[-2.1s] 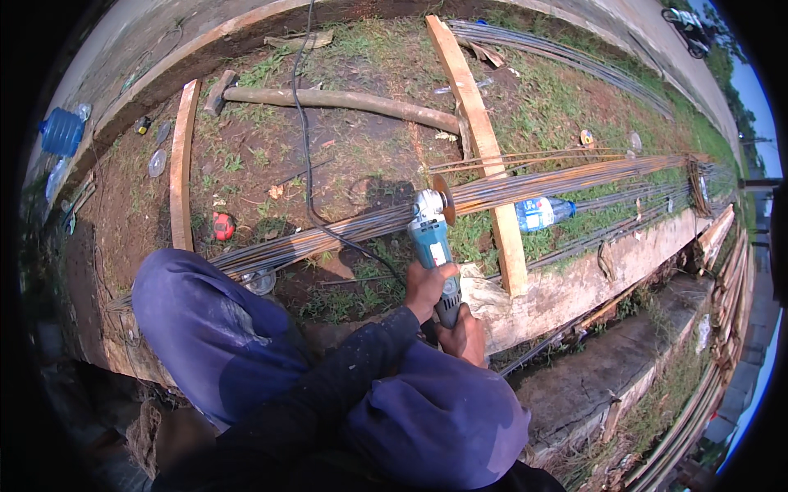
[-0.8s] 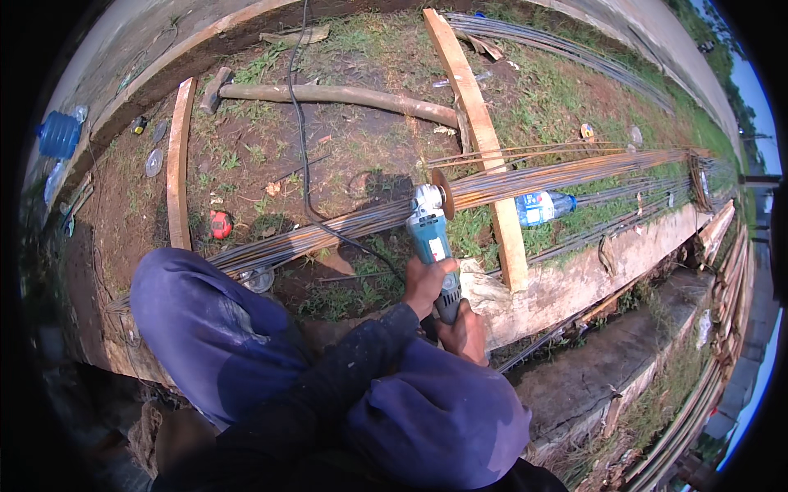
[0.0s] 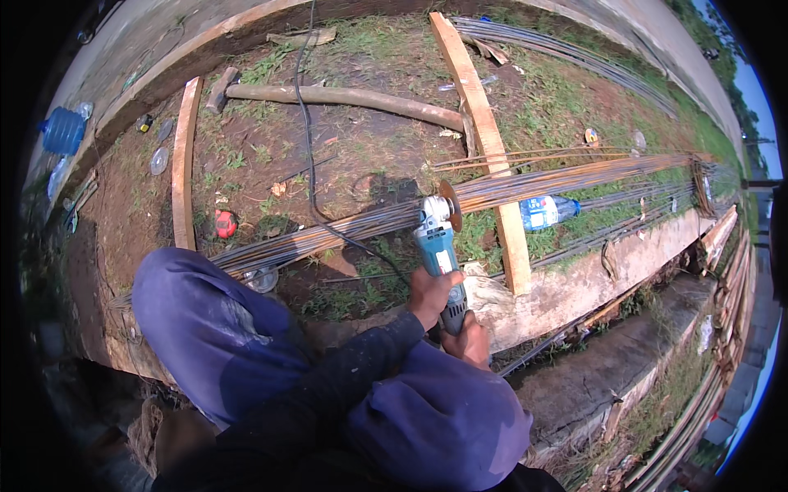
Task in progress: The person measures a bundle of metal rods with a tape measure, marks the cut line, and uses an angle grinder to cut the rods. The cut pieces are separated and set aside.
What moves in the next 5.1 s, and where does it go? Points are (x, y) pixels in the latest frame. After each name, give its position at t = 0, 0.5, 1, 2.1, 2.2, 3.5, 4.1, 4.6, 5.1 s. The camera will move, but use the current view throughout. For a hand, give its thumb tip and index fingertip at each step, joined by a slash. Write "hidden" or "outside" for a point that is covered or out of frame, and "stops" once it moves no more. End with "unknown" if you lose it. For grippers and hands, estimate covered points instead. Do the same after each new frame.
teal angle grinder: (440, 251) (437, 242) (437, 246) (436, 246) (436, 246) (321, 168) (249, 180) stops
short thin metal rod: (359, 278) (359, 278) (359, 278) (359, 278) (359, 278) (359, 278) (359, 278) (359, 278) (383, 289)
left hand: (460, 275)/(455, 272) (459, 259)/(452, 258) (459, 265)/(453, 265) (458, 264)/(452, 261) (458, 265)/(452, 262) (332, 161)/(329, 163) (224, 188)/(256, 180) (228, 178)/(261, 165) (225, 188)/(244, 181)
right hand: (444, 330)/(462, 325) (442, 319)/(461, 314) (443, 323)/(460, 319) (445, 323)/(460, 318) (445, 323)/(461, 318) (395, 293)/(425, 257) (392, 303)/(403, 281) (433, 284)/(428, 266) (454, 303)/(452, 292)

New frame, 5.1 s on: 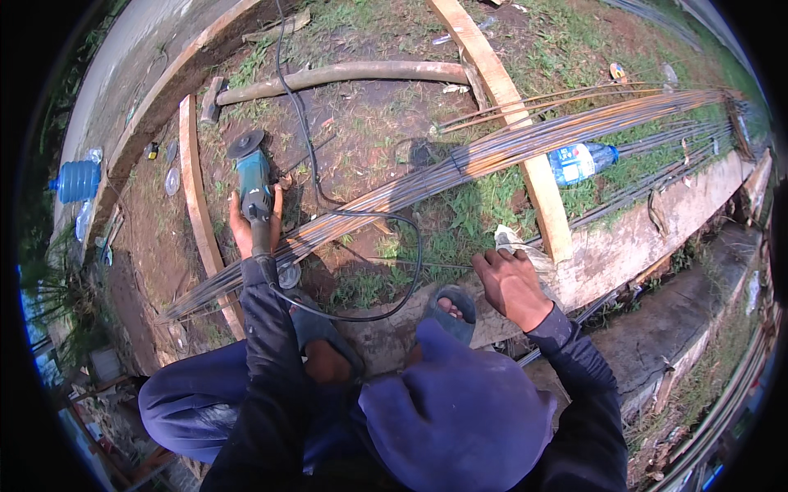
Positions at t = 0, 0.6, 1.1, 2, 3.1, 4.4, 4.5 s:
teal angle grinder: (255, 184) (267, 198) (268, 188) stops
short thin metal rod: (421, 263) (525, 300) (600, 282) (546, 308) (537, 282) hidden hidden
small bunch of rusty metal rods: (549, 100) (549, 100) (549, 100) (567, 97) (558, 105) (570, 91) (576, 94)
left hand: (231, 194)/(251, 182) (272, 214)/(264, 218) (262, 174)/(229, 176) (502, 153)/(481, 112) (484, 132)/(478, 109) (475, 124)/(469, 98) (477, 125)/(471, 98)
right hand: (486, 277)/(483, 265) (560, 337)/(551, 336) (572, 313)/(578, 292) (558, 296)/(551, 289) (562, 283)/(553, 268) (555, 59)/(538, 74) (560, 47)/(533, 57)

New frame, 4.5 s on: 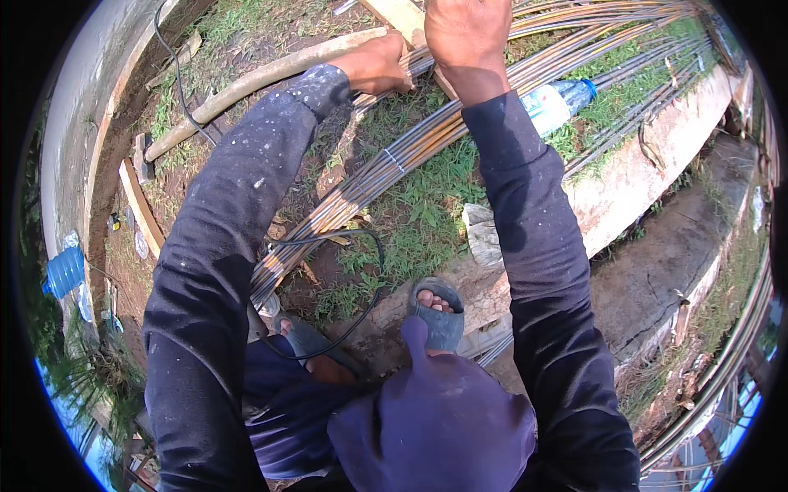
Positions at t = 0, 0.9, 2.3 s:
teal angle grinder: (213, 237) (213, 237) (391, 224)
short thin metal rod: hidden outside (471, 26)
small bunch of rusty metal rods: (523, 22) (498, 20) (498, 20)
left hand: (409, 88)/(396, 58) (183, 138)/(168, 139) (416, 218)/(392, 203)
right hand: outside outside/(419, 5) (432, 308)/(460, 283)

